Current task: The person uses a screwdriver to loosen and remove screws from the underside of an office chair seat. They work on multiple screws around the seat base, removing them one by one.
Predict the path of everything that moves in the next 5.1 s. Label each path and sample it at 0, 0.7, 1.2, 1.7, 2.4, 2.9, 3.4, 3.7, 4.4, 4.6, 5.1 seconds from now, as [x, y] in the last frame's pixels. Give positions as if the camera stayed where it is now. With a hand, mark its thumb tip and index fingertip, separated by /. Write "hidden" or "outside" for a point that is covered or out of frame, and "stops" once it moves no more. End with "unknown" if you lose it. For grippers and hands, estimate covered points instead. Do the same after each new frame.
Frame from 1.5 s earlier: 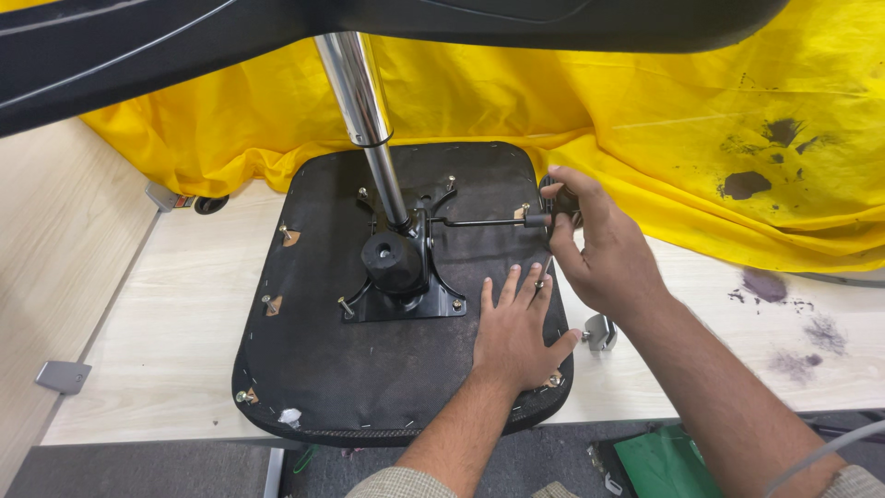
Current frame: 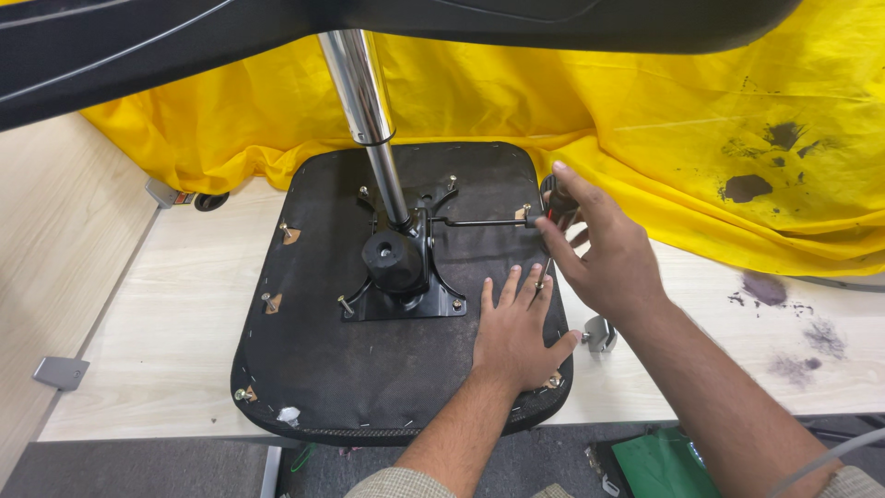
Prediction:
right hand: [543, 228]/[557, 166] [544, 228]/[565, 163] [542, 221]/[553, 173] [568, 225]/[554, 177] [557, 228]/[556, 175] [543, 228]/[559, 168] [541, 230]/[549, 183] [544, 222]/[543, 179] [546, 225]/[543, 178] [542, 230]/[545, 182] [541, 233]/[543, 171]

